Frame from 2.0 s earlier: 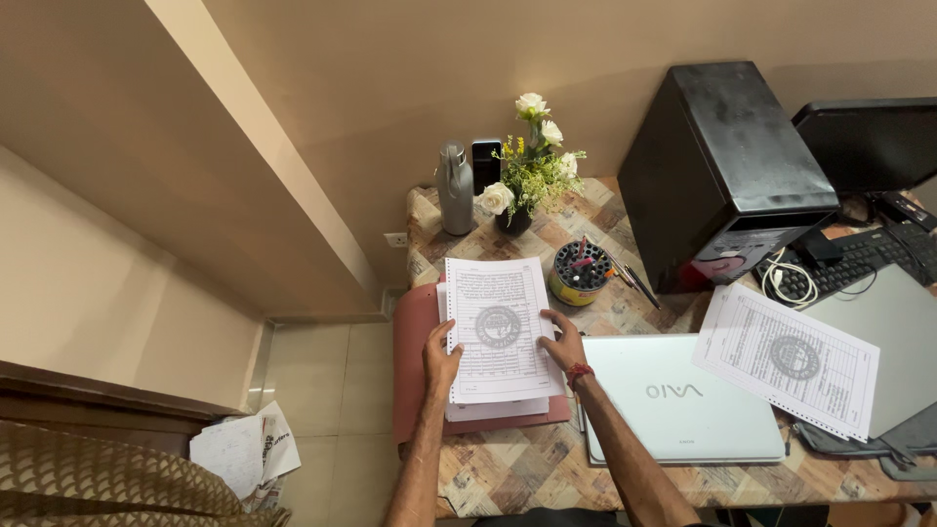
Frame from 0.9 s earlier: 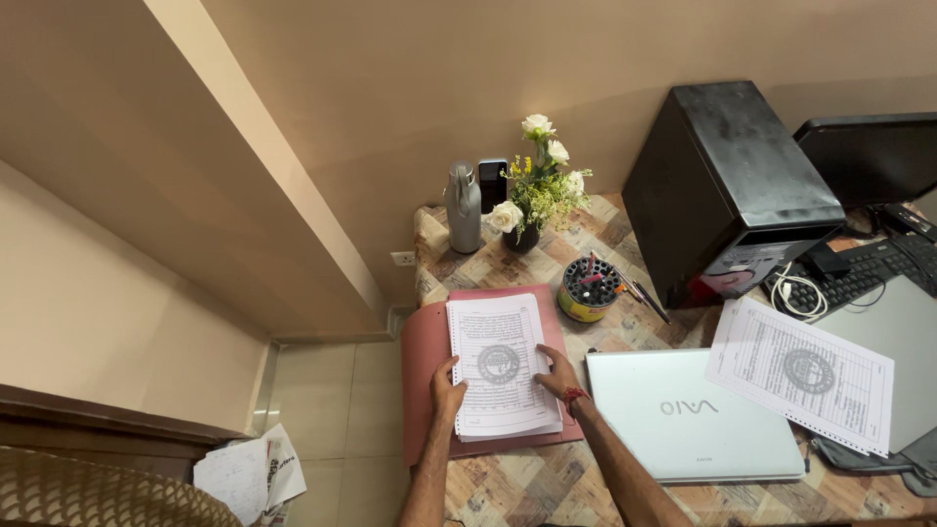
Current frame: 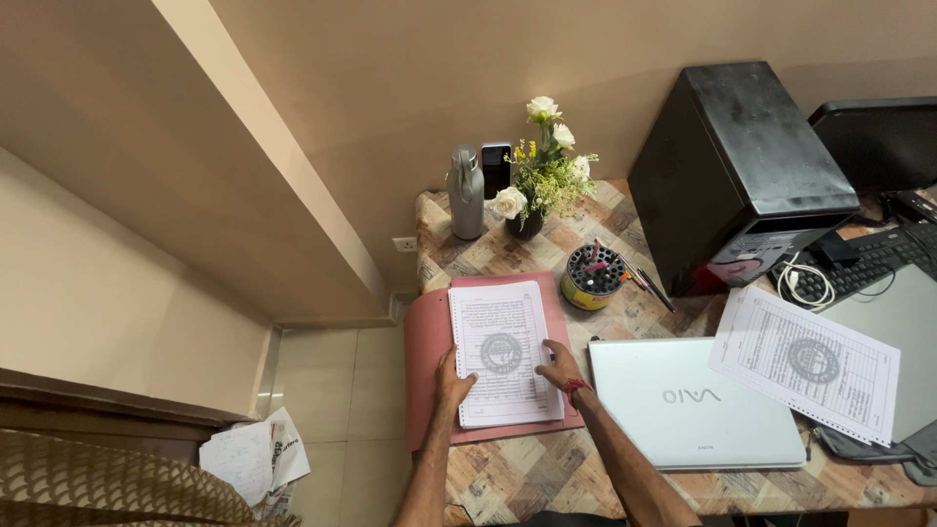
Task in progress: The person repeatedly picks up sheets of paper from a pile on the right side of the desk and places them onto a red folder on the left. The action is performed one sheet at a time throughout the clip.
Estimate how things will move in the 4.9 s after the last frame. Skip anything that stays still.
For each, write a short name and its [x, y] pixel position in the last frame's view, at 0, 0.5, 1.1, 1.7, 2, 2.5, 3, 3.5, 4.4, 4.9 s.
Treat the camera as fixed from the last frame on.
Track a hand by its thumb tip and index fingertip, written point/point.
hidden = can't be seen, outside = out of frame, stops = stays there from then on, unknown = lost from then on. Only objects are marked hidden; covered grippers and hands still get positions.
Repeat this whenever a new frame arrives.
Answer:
printed paper sheet with round watermark: [504, 353] [503, 353] [502, 354] [502, 354] [500, 354] [502, 322] stops
left hand: [477, 372]/[454, 338] [480, 371]/[455, 341] [478, 374]/[455, 344] [460, 384]/[454, 342] [471, 376]/[452, 338] [501, 350]/[485, 314] [578, 350]/[571, 311] [675, 375]/[670, 333] [782, 413]/[779, 368] [802, 389]/[803, 348]
right hand: [533, 367]/[543, 335] [534, 370]/[538, 334] [531, 369]/[540, 337] [526, 376]/[535, 340] [528, 366]/[539, 330] [572, 342]/[590, 313] [651, 361]/[678, 334] [763, 403]/[799, 381] [876, 454]/[907, 433] [893, 431]/[925, 418]

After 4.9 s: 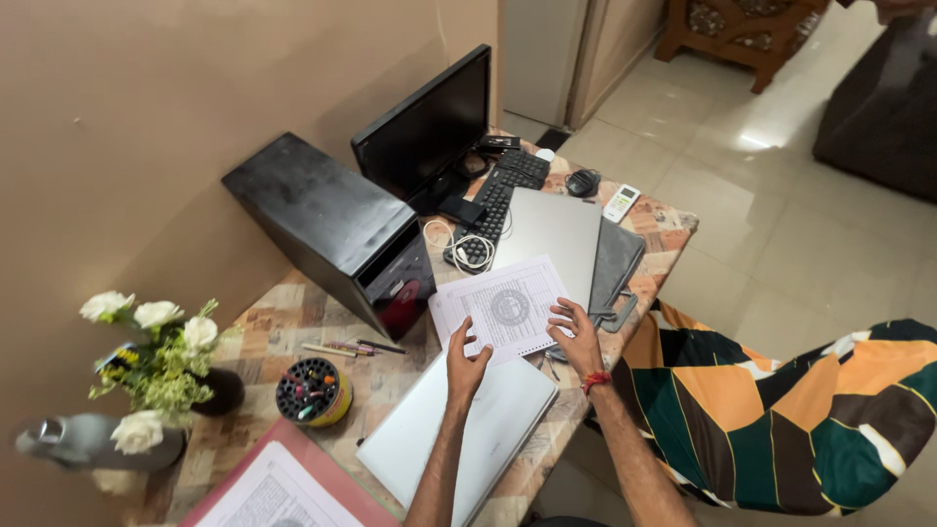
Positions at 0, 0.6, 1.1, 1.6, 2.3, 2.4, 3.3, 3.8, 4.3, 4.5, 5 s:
printed paper sheet with round watermark: [509, 307] [509, 307] [506, 301] [515, 297] [526, 294] [526, 295] [528, 294] [531, 293] [531, 296] [533, 294] [543, 288]
printed paper sheet with round watermark: [441, 318] [441, 318] [441, 318] [446, 310] [458, 284] [458, 280] [480, 264] [484, 267] [483, 268] [482, 268] [532, 285]
left hand: [490, 347]/[469, 316] [490, 325]/[474, 296] [502, 335]/[491, 308] [518, 334]/[507, 304] [531, 321]/[520, 295] [533, 321]/[519, 298] [536, 328]/[523, 295] [532, 332]/[519, 294] [531, 319]/[515, 294] [522, 311]/[503, 289] [517, 300]/[507, 282]
right hand: [548, 330]/[556, 302] [548, 322]/[554, 299] [538, 333]/[541, 301] [557, 333]/[557, 303] [569, 331]/[563, 309] [567, 330]/[561, 314] [573, 325]/[568, 304] [574, 321]/[574, 306] [577, 317]/[584, 300] [579, 312]/[583, 299] [585, 311]/[586, 303]

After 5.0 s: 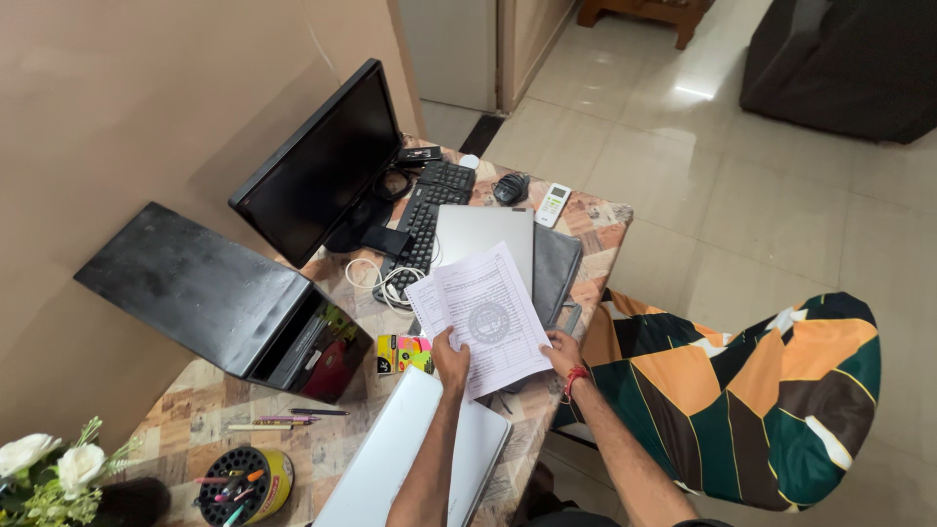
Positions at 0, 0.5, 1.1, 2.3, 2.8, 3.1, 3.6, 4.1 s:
printed paper sheet with round watermark: [489, 321] [517, 317] [505, 315] [429, 373] [404, 421] [388, 449] [354, 503] outside
left hand: [462, 340]/[450, 321] [480, 329]/[477, 305] [468, 336]/[461, 311] [397, 410]/[383, 392] [371, 462]/[355, 444] [356, 498]/[338, 480] outside outside
right hand: [536, 341]/[536, 331] [559, 341]/[562, 325] [546, 334]/[551, 314] [477, 367]/[470, 347] [449, 407]/[445, 387] [437, 432]/[431, 413] [402, 477]/[397, 460] [358, 514]/[351, 496]

